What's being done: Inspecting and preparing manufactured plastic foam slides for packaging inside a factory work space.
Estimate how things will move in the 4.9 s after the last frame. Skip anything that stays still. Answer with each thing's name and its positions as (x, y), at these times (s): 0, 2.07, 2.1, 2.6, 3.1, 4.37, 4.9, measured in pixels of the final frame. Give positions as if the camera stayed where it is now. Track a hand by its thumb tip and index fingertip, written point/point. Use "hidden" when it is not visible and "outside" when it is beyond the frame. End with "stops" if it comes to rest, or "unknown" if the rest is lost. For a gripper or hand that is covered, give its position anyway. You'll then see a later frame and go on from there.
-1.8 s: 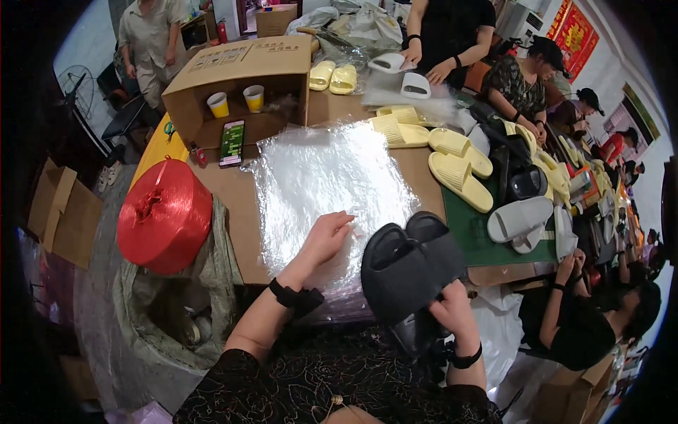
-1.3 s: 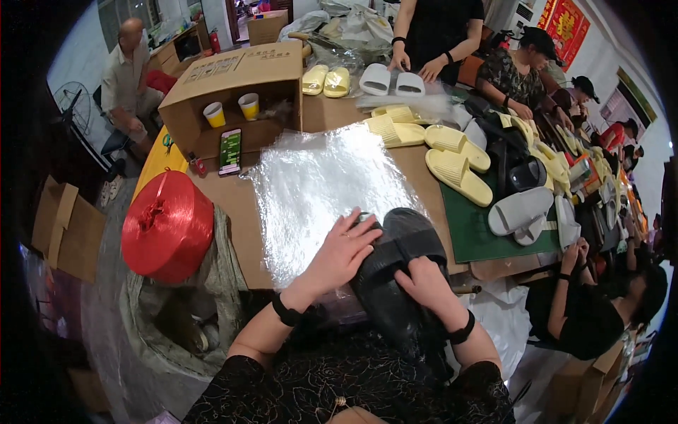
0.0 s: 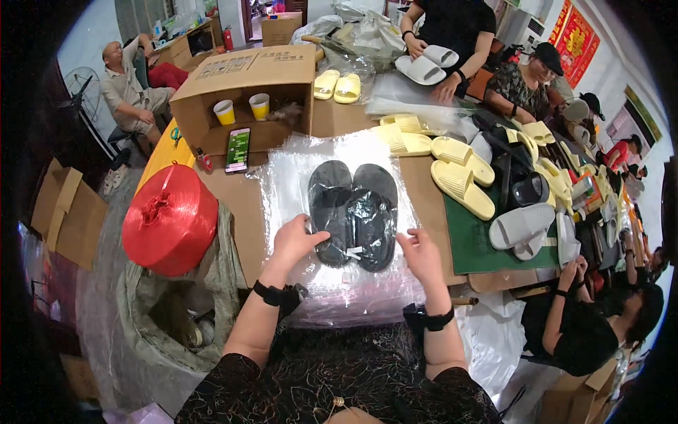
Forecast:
pair of yellow slides: (462, 175) (462, 175) (462, 175) (462, 175) (462, 175) (425, 184) (443, 179)
left hand: (329, 235)/(305, 221) (188, 279)/(185, 277) (188, 275)/(191, 276) (166, 296)/(183, 307) (338, 258)/(337, 234) stops
right hand: (398, 237)/(410, 234) (356, 266)/(359, 245) (358, 266)/(361, 245) (346, 269)/(350, 246) (377, 256)/(386, 235) (431, 187)/(441, 174) (451, 181)/(457, 180)

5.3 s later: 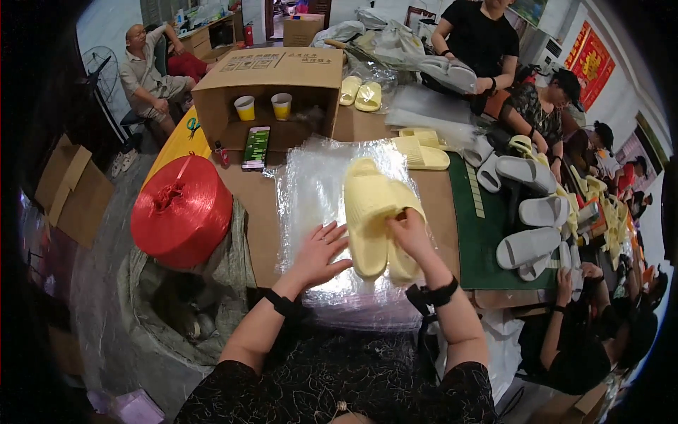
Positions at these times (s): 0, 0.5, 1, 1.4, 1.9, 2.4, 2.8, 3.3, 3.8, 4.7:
pair of yellow slides: (381, 217) (357, 212) (379, 219) (395, 215) (462, 252) (412, 292) (381, 255) (370, 218) (369, 222) (365, 216)
clear plastic bag: (341, 231) (341, 231) (341, 231) (341, 231) (355, 229) (352, 225) (357, 233) (362, 237) (366, 239) (365, 231)
left hand: (352, 263)/(351, 238) (352, 262)/(351, 238) (343, 266)/(345, 246) (344, 299)/(347, 259) (357, 253)/(358, 229) (352, 246)/(361, 228) (370, 282)/(391, 262) (337, 282)/(343, 251) (343, 232)/(322, 233) (344, 248)/(347, 221)
right hand: (389, 220)/(395, 212) (355, 218)/(371, 212) (379, 220)/(392, 221) (397, 211)/(408, 221) (468, 262)/(469, 258) (419, 300)/(423, 289) (383, 264)/(395, 270) (362, 255)/(380, 230) (414, 256)/(424, 252) (391, 260)/(400, 244)

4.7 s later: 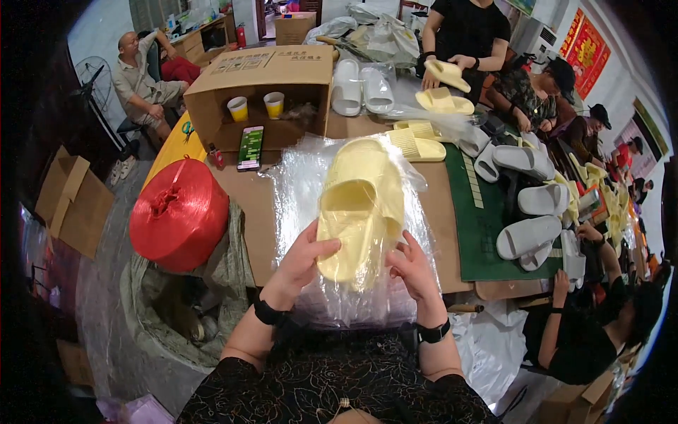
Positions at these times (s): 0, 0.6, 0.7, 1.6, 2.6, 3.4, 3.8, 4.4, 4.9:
pair of yellow slides: (360, 210) (331, 233) (297, 255) (182, 291) hidden hidden (192, 305) stops
grey slide: (529, 236) (529, 236) (529, 236) (529, 236) (529, 236) (529, 236) (529, 236) (465, 219) (354, 235)
grey slide: (535, 259) (535, 259) (535, 259) (535, 259) (535, 259) (478, 193) (478, 217) (498, 204) (392, 212)
clear plastic bag: (360, 225) (336, 246) (305, 263) (185, 293) hidden hidden (192, 299) stops
left hand: (340, 243)/(342, 216) (316, 295)/(309, 261) (273, 319)/(272, 286) (183, 272)/(185, 261) (343, 258)/(344, 232) (341, 260)/(341, 236) (347, 258)/(347, 234) (347, 259)/(346, 234) (344, 259)/(342, 237)
right hand: (388, 253)/(397, 237) (357, 291)/(358, 263) (356, 298)/(354, 269) (375, 274)/(378, 256) (424, 253)/(434, 239) (486, 195)/(486, 192) (472, 213)/(478, 211) (487, 218)/(492, 213) (377, 222)/(386, 219)

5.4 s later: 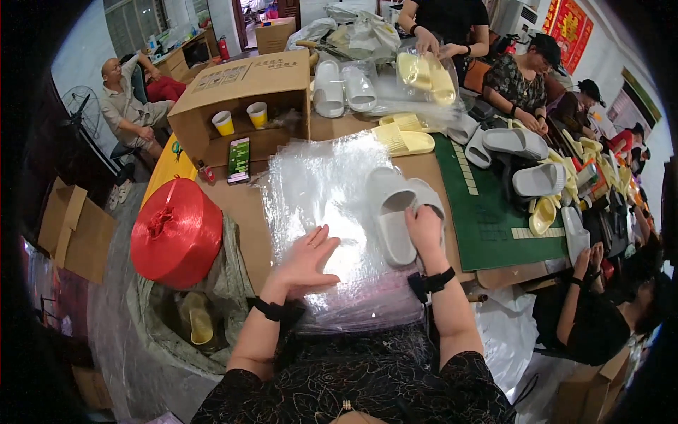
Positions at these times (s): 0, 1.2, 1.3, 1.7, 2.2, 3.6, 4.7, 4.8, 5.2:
grey slide: (393, 214) (370, 280) (357, 262) (340, 207) (337, 224) (301, 236) hidden hidden hidden
grey slide: (427, 207) (410, 253) (396, 239) (385, 205) (376, 226) (365, 211) hidden hidden hidden
clear plastic bag: (339, 228) (345, 224) (344, 229) (349, 228) (357, 240) (337, 231) hidden hidden hidden
left hand: (336, 278)/(335, 240) (366, 259)/(376, 242) (368, 263)/(379, 243) (364, 297)/(378, 273) (314, 232)/(303, 251) (314, 279)/(307, 252) (221, 286)/(215, 285) (227, 292)/(225, 292) (212, 315)/(216, 321)
right hand: (408, 209)/(417, 218) (385, 273)/(399, 275) (382, 264)/(390, 264) (357, 214)/(369, 215) (404, 299)/(399, 297) (358, 269)/(360, 262) (363, 258)/(365, 252) (363, 258)/(366, 253) (354, 260)/(360, 254)

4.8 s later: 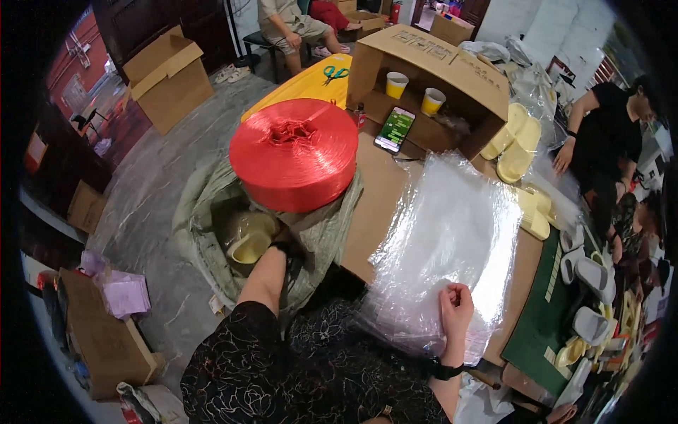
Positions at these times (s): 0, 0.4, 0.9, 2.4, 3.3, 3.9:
black slide: hidden hidden hidden (560, 271) (468, 251) (503, 249)
black slide: hidden hidden hidden (571, 314) (515, 237) (536, 257)
left hand: (289, 225)/(286, 224) (271, 244)/(269, 251) (427, 286)/(438, 263) (429, 290)/(439, 267) stops
right hand: (444, 291)/(449, 288) (438, 289)/(445, 286) (472, 297)/(481, 289) (554, 317)/(546, 298) (484, 250)/(513, 239) (522, 251)/(530, 258)

